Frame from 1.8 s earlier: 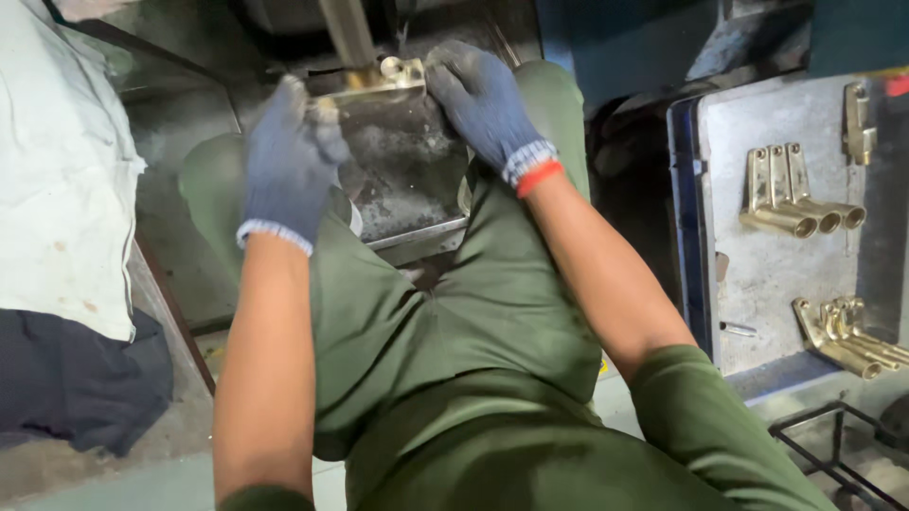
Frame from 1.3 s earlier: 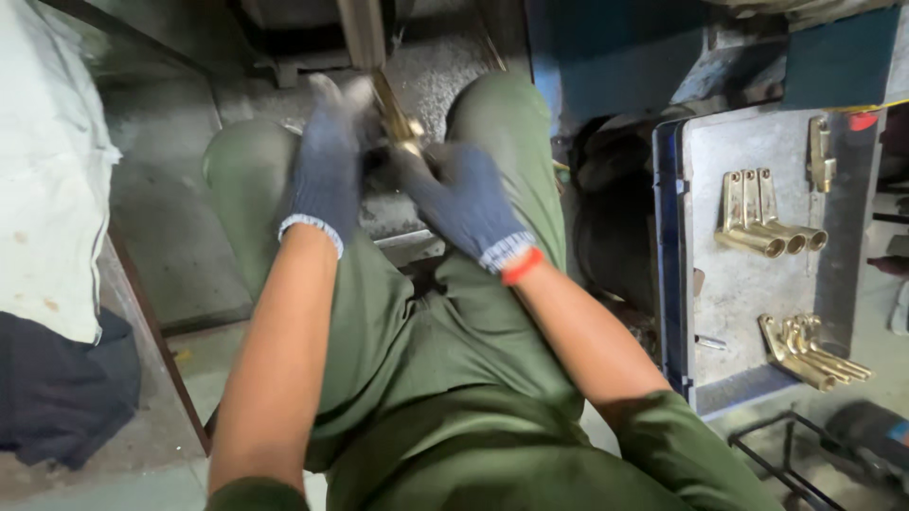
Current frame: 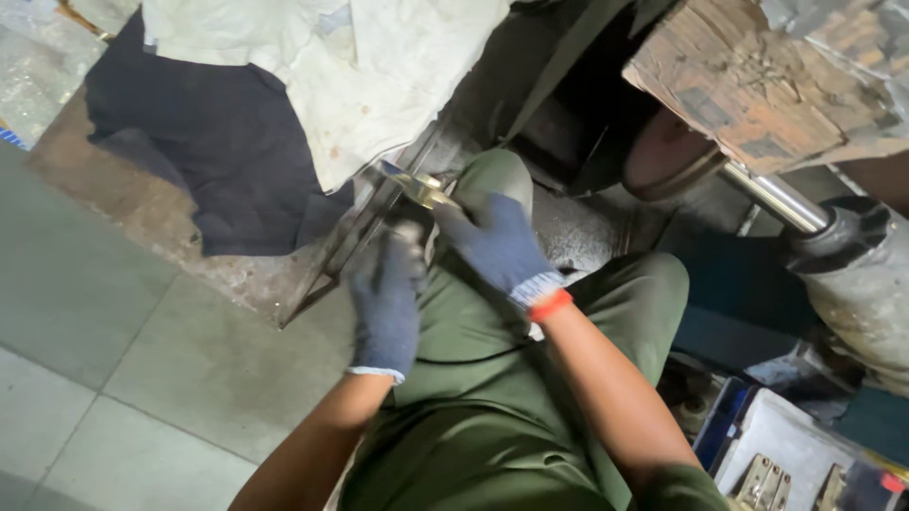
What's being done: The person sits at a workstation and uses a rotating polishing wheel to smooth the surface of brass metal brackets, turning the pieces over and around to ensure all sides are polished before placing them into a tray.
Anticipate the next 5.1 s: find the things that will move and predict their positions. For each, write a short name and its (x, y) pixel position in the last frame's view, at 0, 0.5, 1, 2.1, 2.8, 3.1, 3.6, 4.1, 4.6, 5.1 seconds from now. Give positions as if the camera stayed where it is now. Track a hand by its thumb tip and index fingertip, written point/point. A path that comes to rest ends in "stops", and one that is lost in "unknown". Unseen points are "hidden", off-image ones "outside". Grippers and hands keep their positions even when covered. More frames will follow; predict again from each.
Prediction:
polished brass handle with threaded end: (415, 186) (310, 167) (304, 179) (271, 106) outside outside outside hidden hidden hidden
left hand: (401, 238)/(418, 237) (308, 212)/(334, 203) (320, 224)/(328, 222) (236, 109)/(216, 121) outside outside (298, 19)/(330, 31) (563, 293)/(571, 280) (569, 288)/(564, 293) (559, 262)/(558, 272)
right hand: (443, 207)/(452, 213) (321, 194)/(349, 200) (332, 236)/(337, 230) (579, 270)/(573, 268) (589, 293)/(586, 287) (587, 294)/(584, 288) (609, 319)/(608, 313) (671, 366)/(654, 360) outside outside

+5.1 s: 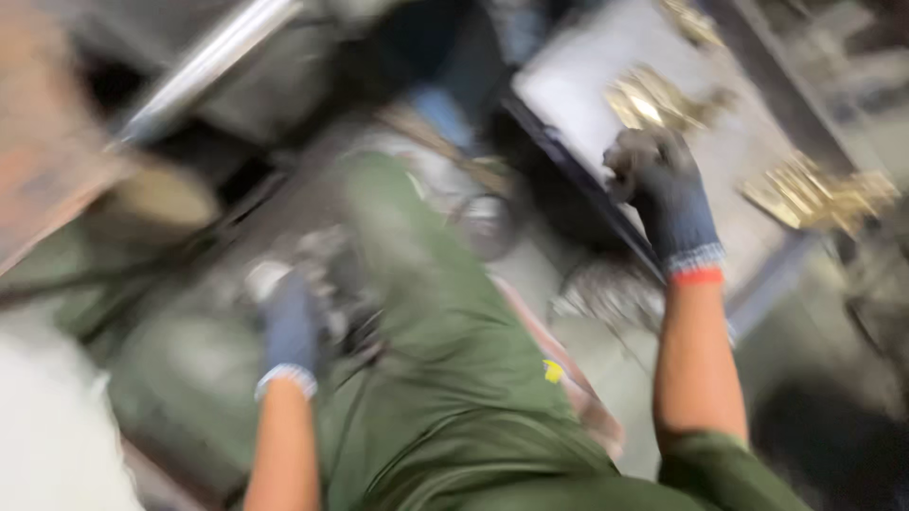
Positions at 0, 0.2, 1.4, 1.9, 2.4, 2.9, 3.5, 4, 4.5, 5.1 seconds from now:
brown polishing compound block: (619, 168) (314, 227) (639, 206) stops
brass handle with threaded end: (690, 21) (690, 21) hidden (694, 18) (691, 11) (579, 206) (295, 402) (248, 260) (228, 236) (259, 227)
left hand: (297, 271)/(309, 274) (305, 266)/(315, 263) (306, 282)/(318, 288) (296, 304)/(303, 311) (316, 287)/(311, 290) (369, 261)/(341, 231) (321, 418)/(290, 378) (280, 296)/(263, 277) (250, 267)/(256, 273) (258, 272)/(262, 265)
right hand: (629, 160)/(621, 153) (343, 236)/(328, 199) (638, 203)/(642, 207) (705, 39)/(728, 27) (698, 45)/(722, 24) (607, 200)/(608, 196) (371, 348)/(343, 318) (268, 224)/(254, 206) (214, 211)/(204, 193) (269, 194)/(260, 188)

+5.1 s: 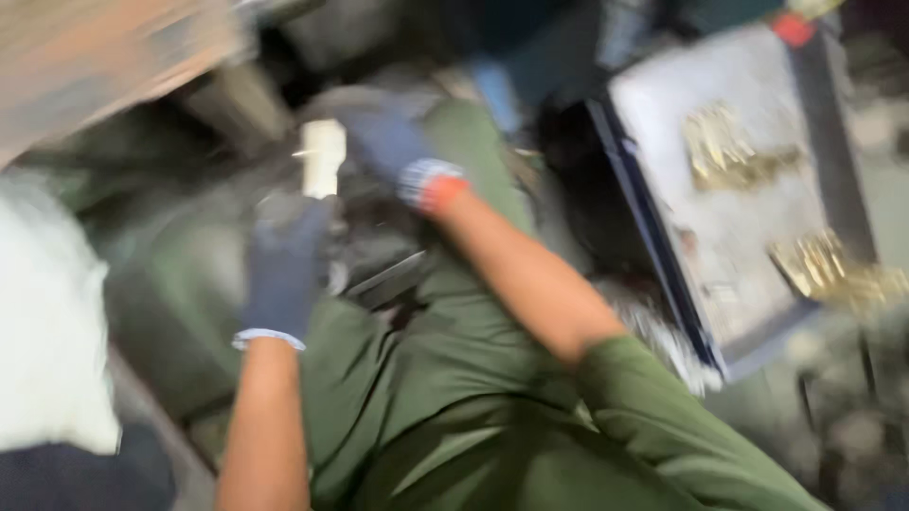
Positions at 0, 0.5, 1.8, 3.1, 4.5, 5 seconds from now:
brass handle with threaded end: (322, 159) (264, 155) (352, 208) (277, 174) (304, 138) (287, 144)
left hand: (316, 206)/(317, 200) (207, 126)/(217, 136) (337, 246)/(345, 235) (228, 153)/(223, 141) (251, 155)/(277, 158) (279, 168)/(286, 165)
right hand: (334, 127)/(324, 118) (308, 187)/(298, 180) (366, 177)/(349, 146) (325, 207)/(307, 192) (336, 118)/(336, 104) (311, 139)/(334, 129)

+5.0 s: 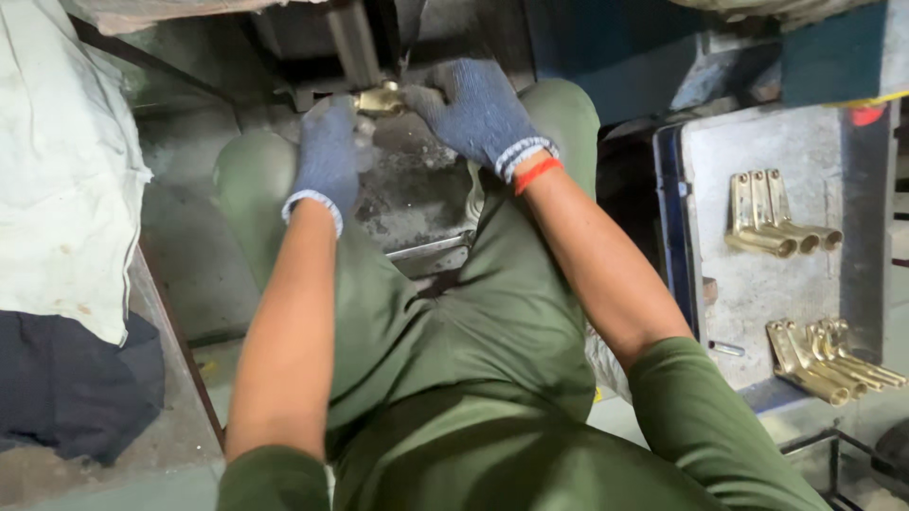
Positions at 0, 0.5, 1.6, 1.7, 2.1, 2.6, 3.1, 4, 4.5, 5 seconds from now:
brass handle with threaded end: (378, 99) (443, 266) (383, 97) (380, 101) (360, 223) (379, 162) (378, 109) (340, 170) (325, 95) (338, 184)
left hand: (362, 120)/(367, 120) (374, 285)/(381, 249) (347, 97)/(361, 109) (342, 98)/(359, 114) (393, 252)/(400, 226) (378, 209)/(365, 198) (384, 101)/(367, 116) (292, 185)/(293, 174) (286, 92)/(288, 83) (293, 207)/(301, 187)
right hand: (406, 100)/(426, 98) (473, 270)/(481, 213) (405, 92)/(431, 85) (409, 103)/(435, 105) (439, 260)/(431, 243) (403, 115)/(389, 121) (379, 128)/(378, 122) (412, 137)/(403, 150) (396, 87)/(393, 96) (403, 151)/(391, 155)

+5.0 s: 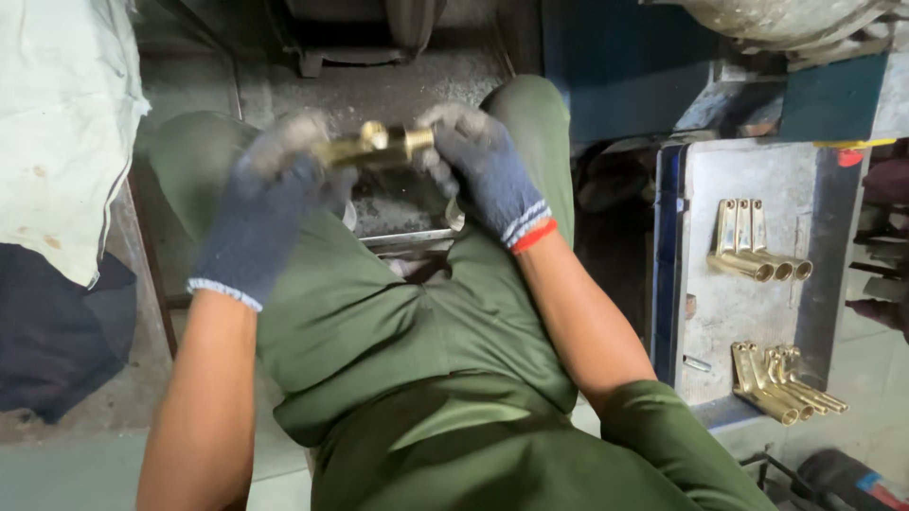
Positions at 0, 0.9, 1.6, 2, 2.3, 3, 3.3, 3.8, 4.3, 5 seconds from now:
brass handle with threaded end: (366, 146) (351, 82) (358, 59) (360, 126) (379, 199) (411, 91) (400, 82) (405, 90) (397, 154) (427, 243)
left hand: (318, 162)/(328, 143) (332, 97)/(321, 50) (325, 56)/(331, 50) (340, 154)/(334, 132) (338, 235)/(334, 187) (429, 97)/(403, 109) (421, 53)/(399, 75) (426, 91)/(400, 97) (386, 192)/(379, 156) (432, 306)/(406, 253)
right hand: (437, 124)/(423, 127) (429, 80)/(421, 91) (418, 70)/(414, 74) (442, 108)/(426, 108) (464, 171)/(440, 162) (420, 87)/(401, 87) (400, 109)/(396, 97) (390, 107)/(382, 97) (450, 118)/(439, 134) (483, 169)/(448, 170)

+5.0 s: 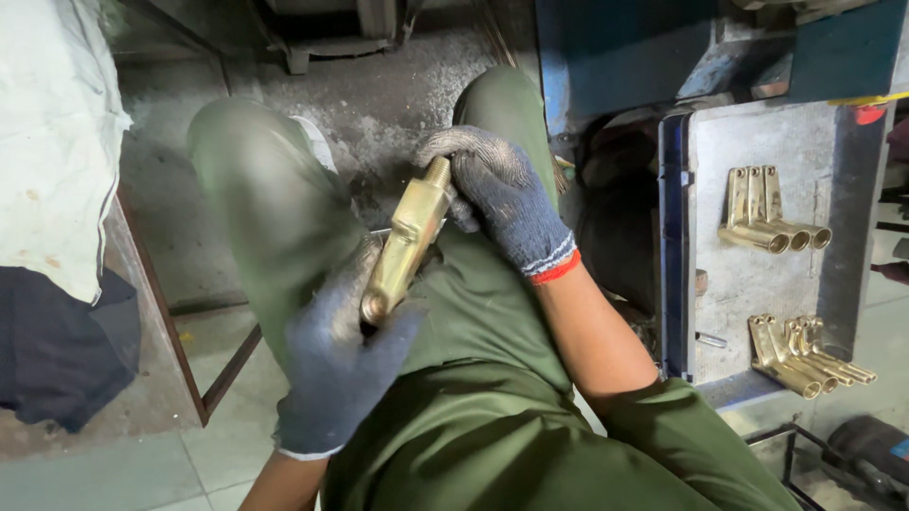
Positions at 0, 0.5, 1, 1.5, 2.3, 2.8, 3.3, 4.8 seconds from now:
brass handle with threaded end: (408, 238) (376, 76) (391, 79) (379, 179) (381, 72) (372, 177) (359, 54) (406, 119)
left hand: (417, 303)/(387, 250) (401, 75)/(367, 97) (410, 81)/(379, 88) (376, 229)/(339, 174) (389, 55)/(367, 78) (329, 185)/(340, 185) outside/(313, 27) (326, 96)/(353, 96)
right hand: (459, 159)/(426, 161) (387, 57)/(368, 61) (398, 77)/(377, 74) (435, 127)/(409, 129) (381, 90)/(378, 80) (442, 129)/(421, 136) (404, 74)/(398, 93) (456, 133)/(457, 133)

